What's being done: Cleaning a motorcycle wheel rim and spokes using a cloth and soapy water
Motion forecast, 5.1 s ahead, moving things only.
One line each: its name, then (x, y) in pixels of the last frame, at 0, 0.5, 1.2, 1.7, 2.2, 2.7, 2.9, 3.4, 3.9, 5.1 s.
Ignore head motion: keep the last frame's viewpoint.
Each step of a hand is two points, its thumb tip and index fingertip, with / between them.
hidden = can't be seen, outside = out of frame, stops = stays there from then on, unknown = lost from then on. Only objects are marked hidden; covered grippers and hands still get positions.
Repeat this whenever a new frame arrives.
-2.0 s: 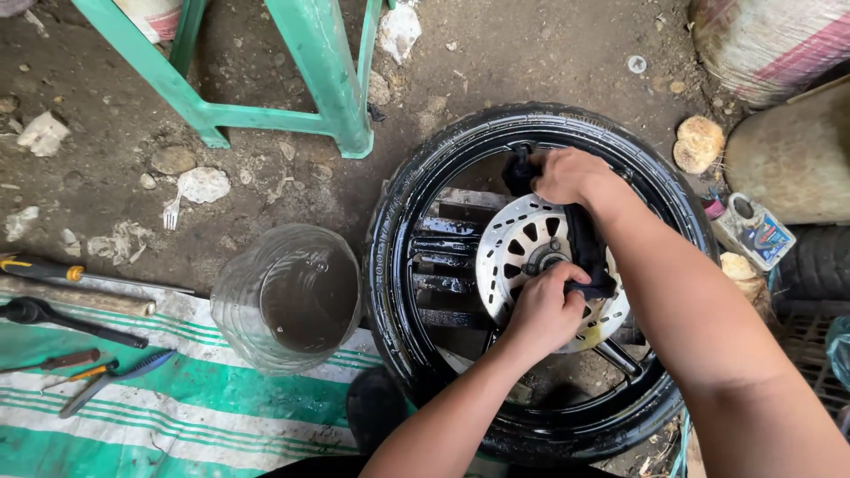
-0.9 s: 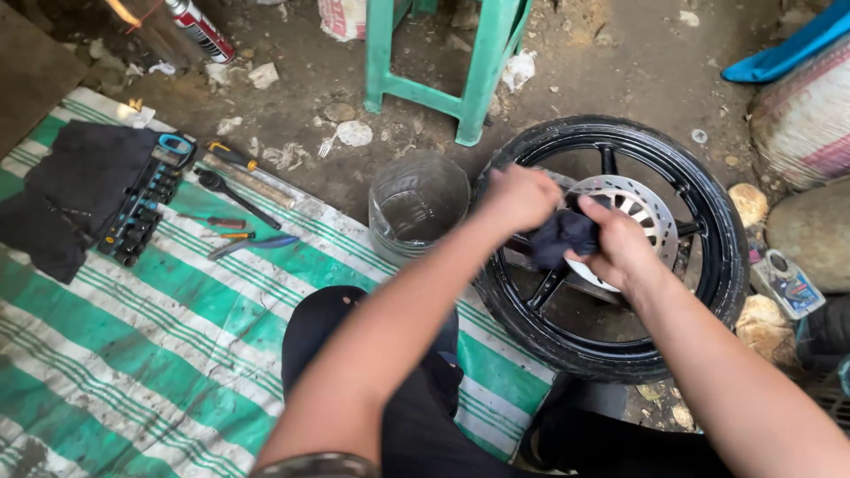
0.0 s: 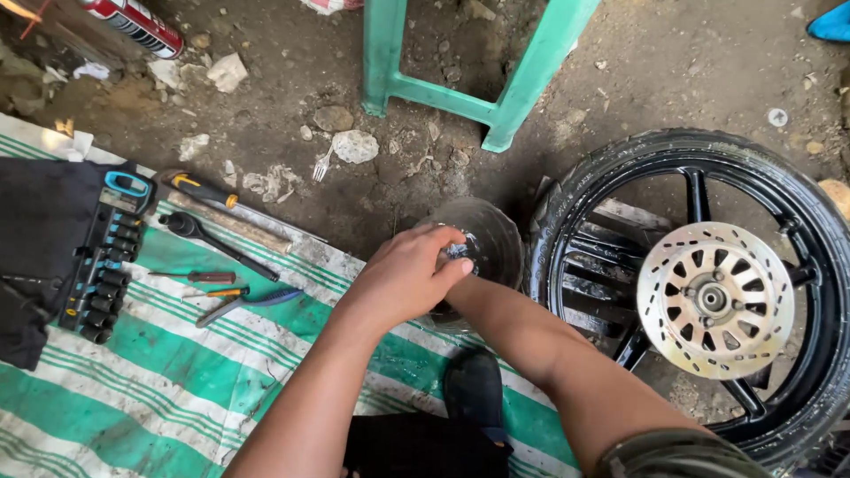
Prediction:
dark cleaning cloth: (471, 270) (463, 282) (488, 293) (505, 288) (503, 299) (549, 272) (568, 261) (616, 232) (543, 307) (631, 154)
left hand: (463, 263)/(463, 242) (459, 281)/(457, 249) (488, 257)/(477, 245) (506, 248)/(488, 253) (526, 254)/(534, 235) (499, 203)/(504, 220) (493, 199)/(501, 215) (507, 244)/(488, 240) (537, 255)/(537, 240) (546, 327)/(548, 260)
right hand: (431, 256)/(437, 248) (442, 272)/(442, 267) (482, 251)/(480, 269) (510, 249)/(504, 262) (490, 303)/(486, 279) (477, 277)/(485, 266) (476, 279)/(485, 256) (581, 254)/(600, 229) (557, 321)/(551, 293) (659, 162)/(648, 152)

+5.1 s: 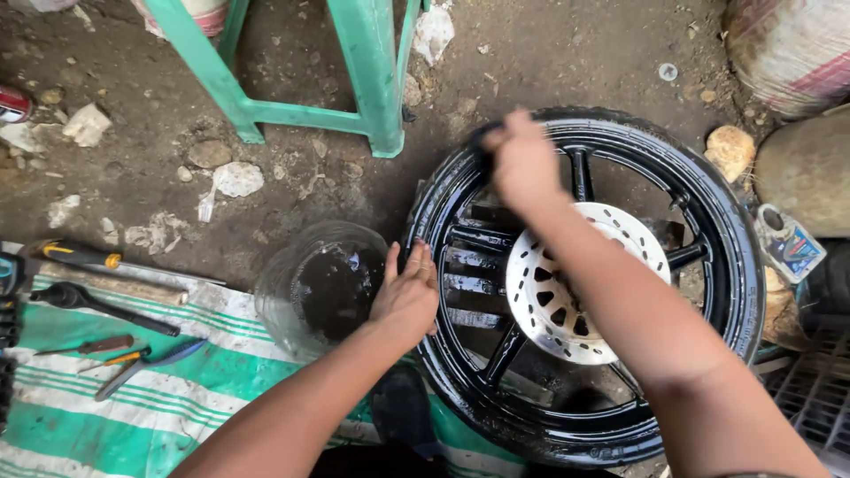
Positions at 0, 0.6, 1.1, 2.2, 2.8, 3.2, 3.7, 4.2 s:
dark cleaning cloth: (483, 141) (440, 159) (659, 135) (570, 94) (666, 144) (533, 106) (662, 147) (736, 301)
left hand: (435, 329)/(429, 262) (432, 334)/(430, 254) (428, 330)/(428, 253) (432, 328)/(432, 250) (429, 327)/(428, 251) (423, 325)/(424, 250) (418, 325)/(419, 251) (416, 323)/(419, 250)
right hand: (510, 144)/(500, 136) (459, 172)/(450, 162) (666, 131)/(660, 121) (578, 107)/(566, 91) (671, 145)/(662, 133) (536, 120)/(527, 111) (674, 156)/(679, 137) (727, 320)/(727, 308)

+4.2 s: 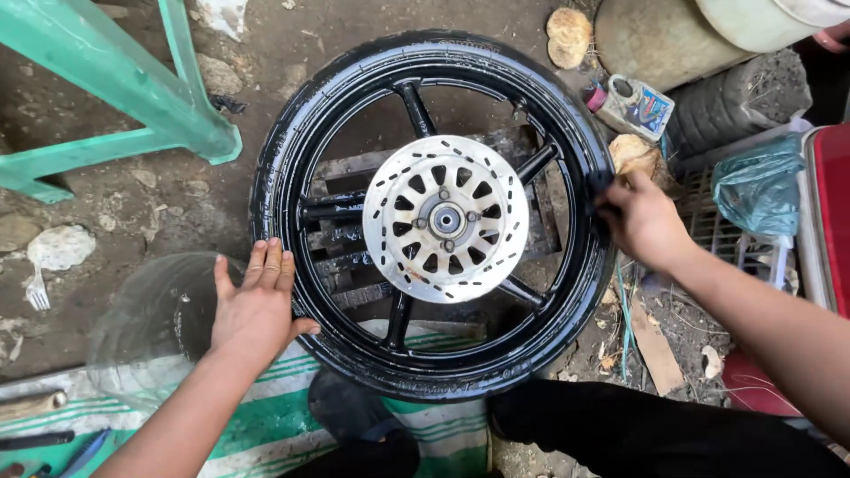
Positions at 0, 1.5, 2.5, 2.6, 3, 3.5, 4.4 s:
dark cleaning cloth: (599, 190) (589, 196) (584, 273) (580, 217) (567, 132) (553, 126) (581, 213)
left hand: (313, 333)/(286, 260) (311, 329)/(280, 254) (305, 326)/(279, 248) (306, 326)/(279, 246) (307, 321)/(280, 244) (303, 313)/(278, 239) (312, 315)/(283, 239)
right hand: (598, 210)/(595, 199) (597, 212)/(597, 205) (595, 292)/(586, 265) (596, 227)/(586, 209) (592, 151)/(583, 139) (580, 141)/(559, 122) (591, 240)/(593, 209)

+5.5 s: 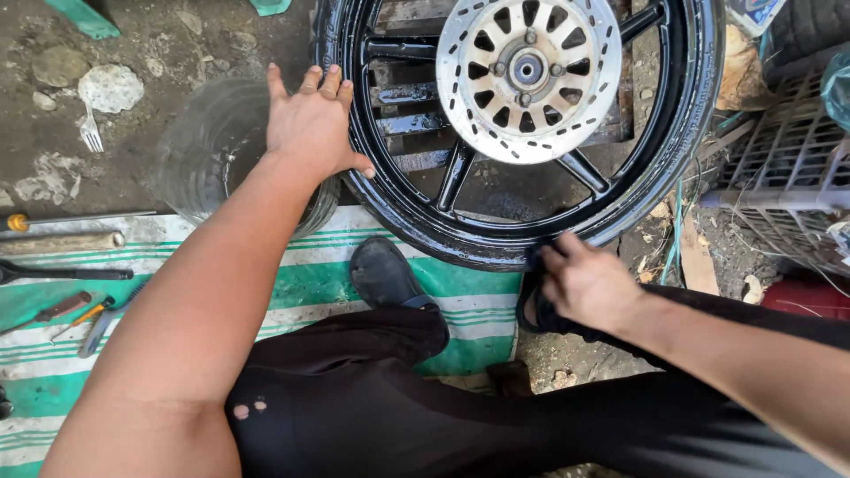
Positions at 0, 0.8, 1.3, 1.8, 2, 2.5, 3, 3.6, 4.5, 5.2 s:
dark cleaning cloth: (539, 258) (439, 251) (498, 264) (420, 201) (437, 246) (338, 139) (398, 235) (380, 50) (326, 12) (321, 82)
left hand: (379, 175)/(348, 81) (376, 173)/(347, 78) (379, 175)/(351, 78) (362, 152)/(353, 82) (335, 124)/(358, 81) (330, 94)/(357, 79) (301, 96)/(346, 55) (446, 194)/(438, 190) (426, 226)/(433, 216) (426, 227)/(419, 200)
right hand: (547, 284)/(539, 250) (444, 257)/(442, 248) (506, 271)/(493, 254) (421, 186)/(409, 176) (450, 257)/(440, 229) (338, 150)/(328, 130) (403, 235)/(397, 226) (370, 37)/(376, 8) (321, 19)/(350, 6) (359, 94)/(341, 69)

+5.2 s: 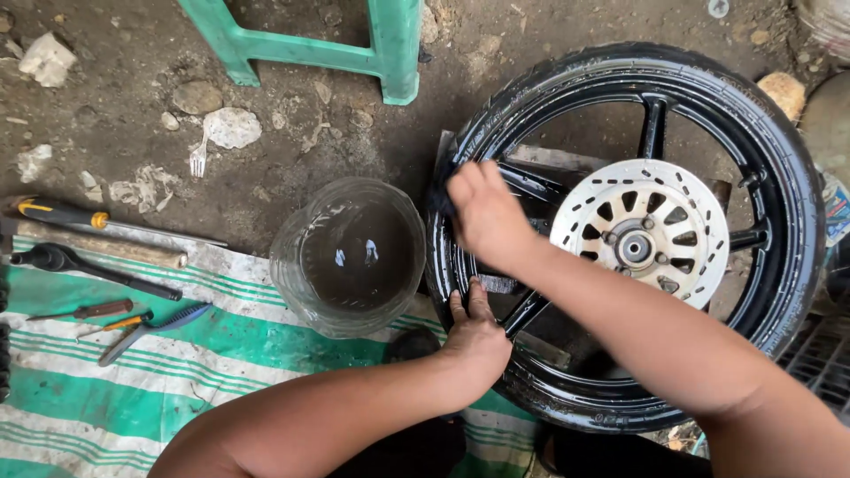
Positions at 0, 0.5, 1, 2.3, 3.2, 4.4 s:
dark cleaning cloth: (445, 197) (449, 142) (621, 46) (552, 83) (466, 292) (524, 383)
left hand: (490, 342)/(487, 311) (483, 337)/(483, 299) (476, 330)/(484, 294) (459, 310)/(445, 228) (445, 305)/(445, 222) (457, 268)/(452, 207)
right hand: (474, 214)/(468, 193) (484, 167)/(467, 137) (639, 62)/(634, 53) (547, 104)/(566, 97) (469, 309)/(483, 291) (534, 383)/(529, 371)

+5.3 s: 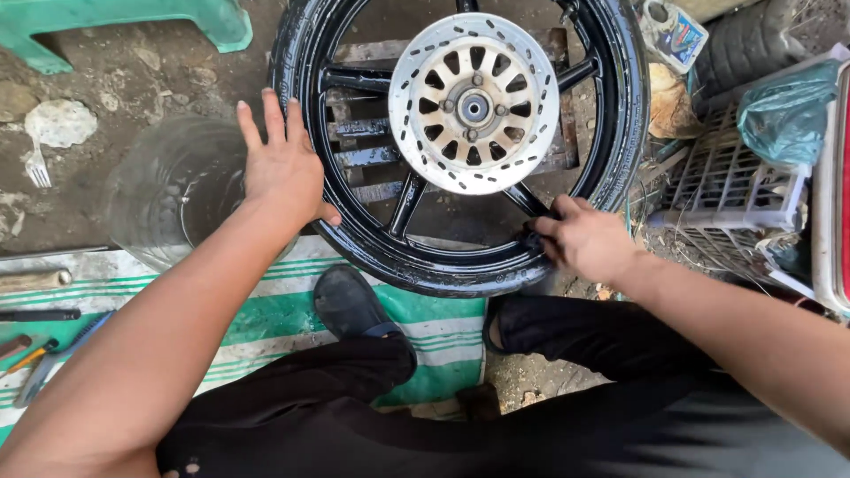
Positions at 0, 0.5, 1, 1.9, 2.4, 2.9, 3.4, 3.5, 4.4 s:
dark cleaning cloth: (537, 235) (471, 262) (455, 257) (379, 244) (596, 190) (566, 202) (562, 188) (549, 207) (581, 215)
left hand: (341, 219)/(299, 126) (343, 221)/(301, 130) (347, 221)/(306, 126) (346, 218)/(309, 124) (339, 217)/(299, 126) (337, 215)/(299, 123) (336, 214)/(300, 120) (339, 217)/(301, 119) (403, 206)/(375, 168)
right hand: (541, 250)/(551, 245) (502, 291)/(467, 272) (473, 280)/(445, 274) (387, 259)/(380, 242) (585, 233)/(588, 221) (588, 217)/(594, 207) (581, 213)/(584, 202) (566, 222)/(567, 213) (603, 206)/(594, 200)

